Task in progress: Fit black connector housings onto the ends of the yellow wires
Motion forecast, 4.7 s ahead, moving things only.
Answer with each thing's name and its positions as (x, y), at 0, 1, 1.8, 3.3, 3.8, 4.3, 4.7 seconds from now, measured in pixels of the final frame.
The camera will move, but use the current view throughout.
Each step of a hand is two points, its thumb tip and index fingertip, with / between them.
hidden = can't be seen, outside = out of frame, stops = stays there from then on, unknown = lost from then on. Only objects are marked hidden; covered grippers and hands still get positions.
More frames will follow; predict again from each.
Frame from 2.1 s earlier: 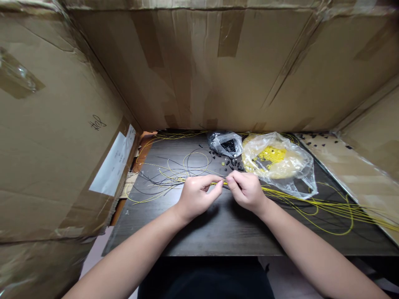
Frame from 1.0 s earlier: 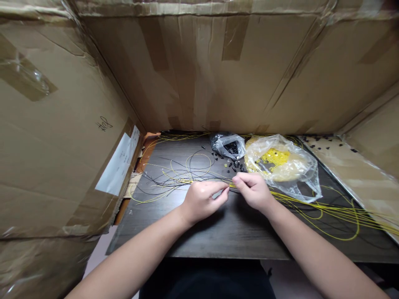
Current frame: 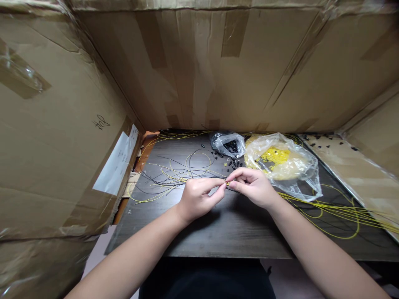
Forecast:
small black connector housing: (226, 189) (220, 182) (224, 184) (219, 183) (222, 181) (220, 182) (217, 180)
thin yellow wire: (225, 184) (222, 183) (223, 184) (218, 183) (221, 183) (219, 182) (216, 181)
left hand: (224, 187)/(228, 185) (221, 186)/(225, 183) (220, 186)/(224, 177) (215, 183)/(218, 180) (219, 183)/(220, 180) (217, 183)/(218, 183) (214, 184)/(215, 185)
right hand: (229, 185)/(226, 183) (228, 185)/(226, 181) (227, 185)/(225, 184) (224, 189)/(218, 180) (226, 183)/(222, 179) (223, 184)/(220, 178) (222, 191)/(216, 179)

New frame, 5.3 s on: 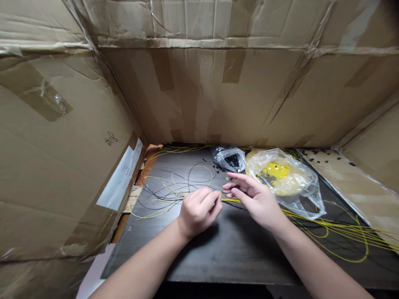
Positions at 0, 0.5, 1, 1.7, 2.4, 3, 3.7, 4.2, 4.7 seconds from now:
left hand: (218, 199)/(220, 198) (220, 201)/(224, 199) (220, 202)/(225, 199) (220, 202)/(225, 199) (221, 202)/(224, 199) (223, 205)/(227, 200) stops
right hand: (234, 191)/(228, 177) (237, 197)/(233, 193) (235, 203)/(237, 199) (232, 201)/(229, 194) (235, 203)/(227, 191) (230, 208)/(231, 203) (229, 208)/(231, 203) (230, 205)/(232, 201) (230, 202)/(231, 200)

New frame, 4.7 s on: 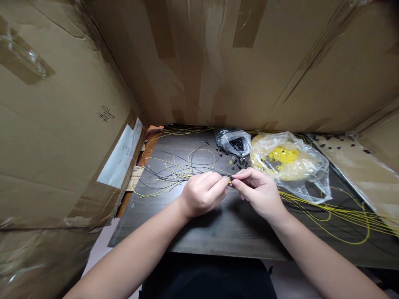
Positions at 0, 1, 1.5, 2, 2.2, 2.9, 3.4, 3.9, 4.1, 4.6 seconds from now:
right hand: (232, 183)/(233, 181) (231, 183)/(232, 179) (232, 184)/(233, 182) (233, 182)/(231, 179) (233, 180)/(231, 178) (233, 179)/(230, 176) (232, 181)/(229, 178) (233, 179)/(229, 176) (234, 182)/(230, 177) (241, 178)/(233, 177)

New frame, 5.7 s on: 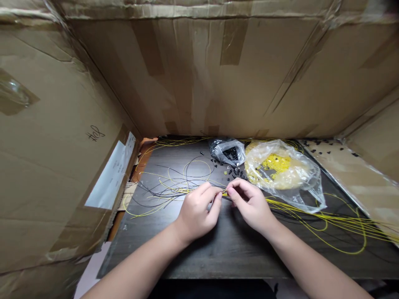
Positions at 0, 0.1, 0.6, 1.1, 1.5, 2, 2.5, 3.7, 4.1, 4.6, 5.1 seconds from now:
small black connector housing: (227, 190) (228, 190) (227, 192) (227, 194) (234, 190) (228, 197) (228, 197) (228, 198) (229, 197) (225, 195) (228, 198)
right hand: (229, 191)/(228, 194) (228, 196)/(226, 193) (231, 198)/(225, 193) (231, 197)/(226, 195) (237, 194)/(232, 191) (234, 200)/(228, 196) stops

